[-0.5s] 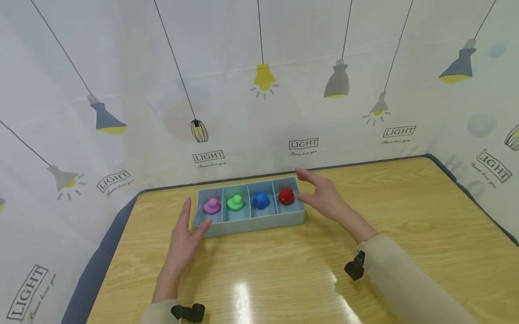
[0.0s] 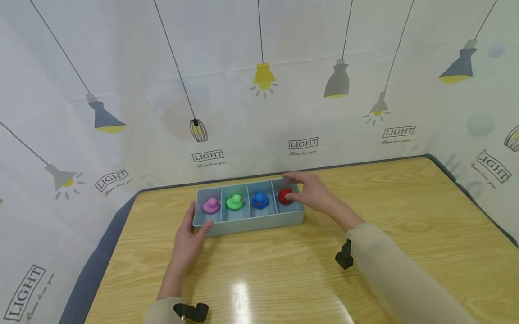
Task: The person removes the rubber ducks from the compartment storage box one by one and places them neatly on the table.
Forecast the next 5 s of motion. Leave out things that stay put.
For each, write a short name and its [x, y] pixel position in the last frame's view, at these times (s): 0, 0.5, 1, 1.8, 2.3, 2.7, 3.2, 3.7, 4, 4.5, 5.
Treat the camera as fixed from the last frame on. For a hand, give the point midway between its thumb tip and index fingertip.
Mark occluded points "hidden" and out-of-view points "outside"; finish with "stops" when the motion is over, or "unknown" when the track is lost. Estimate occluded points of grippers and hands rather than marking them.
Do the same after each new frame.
red rubber duck: [285, 196] [285, 196] [285, 196] [285, 196] [286, 196] [286, 197] [285, 196] [292, 177] [306, 178] [318, 193] [322, 202]
right hand: [284, 185] [282, 190] [281, 190] [279, 189] [281, 193] [281, 194] [281, 195] [290, 177] [305, 177] [316, 190] [319, 199]

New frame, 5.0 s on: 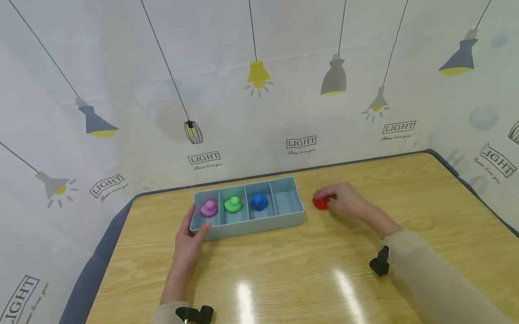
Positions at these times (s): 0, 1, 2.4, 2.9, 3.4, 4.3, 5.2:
right hand: [319, 199] [314, 193] [261, 191] [257, 193] [255, 197] [256, 197] [256, 203]

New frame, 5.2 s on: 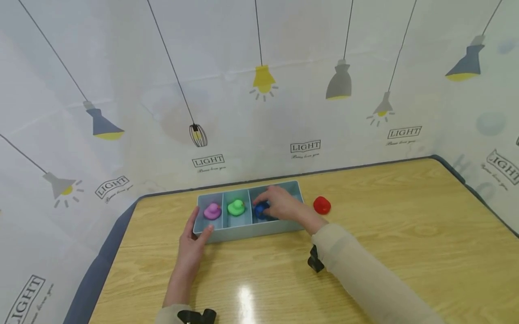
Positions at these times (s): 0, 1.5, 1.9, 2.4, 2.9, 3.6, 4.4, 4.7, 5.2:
blue rubber duck: [261, 210] [292, 188] [317, 188] [344, 194] [349, 199] stops
right hand: [259, 207] [293, 185] [316, 185] [340, 190] [345, 196] [345, 199] [317, 187] [294, 192] [255, 200]

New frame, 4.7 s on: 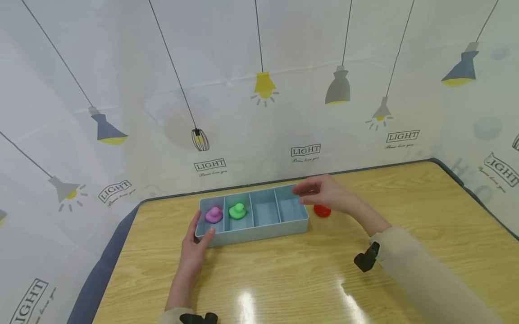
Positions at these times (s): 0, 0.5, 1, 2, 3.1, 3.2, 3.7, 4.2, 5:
green rubber duck: [238, 212] [238, 212] [238, 212] [237, 211] [239, 217] [238, 218] [236, 222] [234, 219] [267, 191]
right hand: [295, 195] [256, 203] [240, 201] [238, 205] [239, 211] [239, 212] [235, 219] [232, 213] [269, 188]

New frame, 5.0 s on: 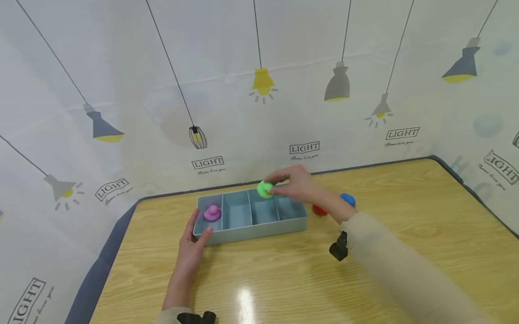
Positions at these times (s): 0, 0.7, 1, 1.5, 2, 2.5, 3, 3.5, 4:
green rubber duck: [265, 189] [343, 180] [362, 186] [370, 196] stops
right hand: [268, 186] [341, 178] [359, 184] [366, 192] [367, 193] [368, 193] [370, 193] [369, 191] [351, 182]

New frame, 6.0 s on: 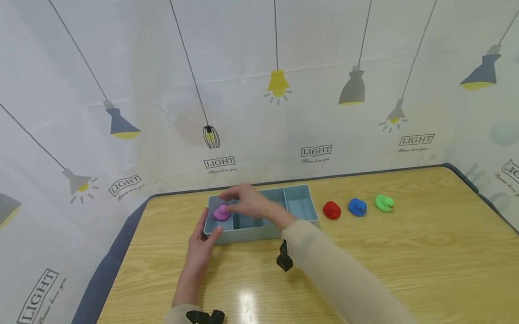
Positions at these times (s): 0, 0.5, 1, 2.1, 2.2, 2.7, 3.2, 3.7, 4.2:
purple rubber duck: [222, 213] [222, 213] [222, 213] [221, 213] [221, 214] [221, 217] [220, 222] stops
right hand: [224, 202] [220, 202] [220, 205] [218, 205] [218, 204] [219, 208] [220, 214] [219, 216] [217, 219]

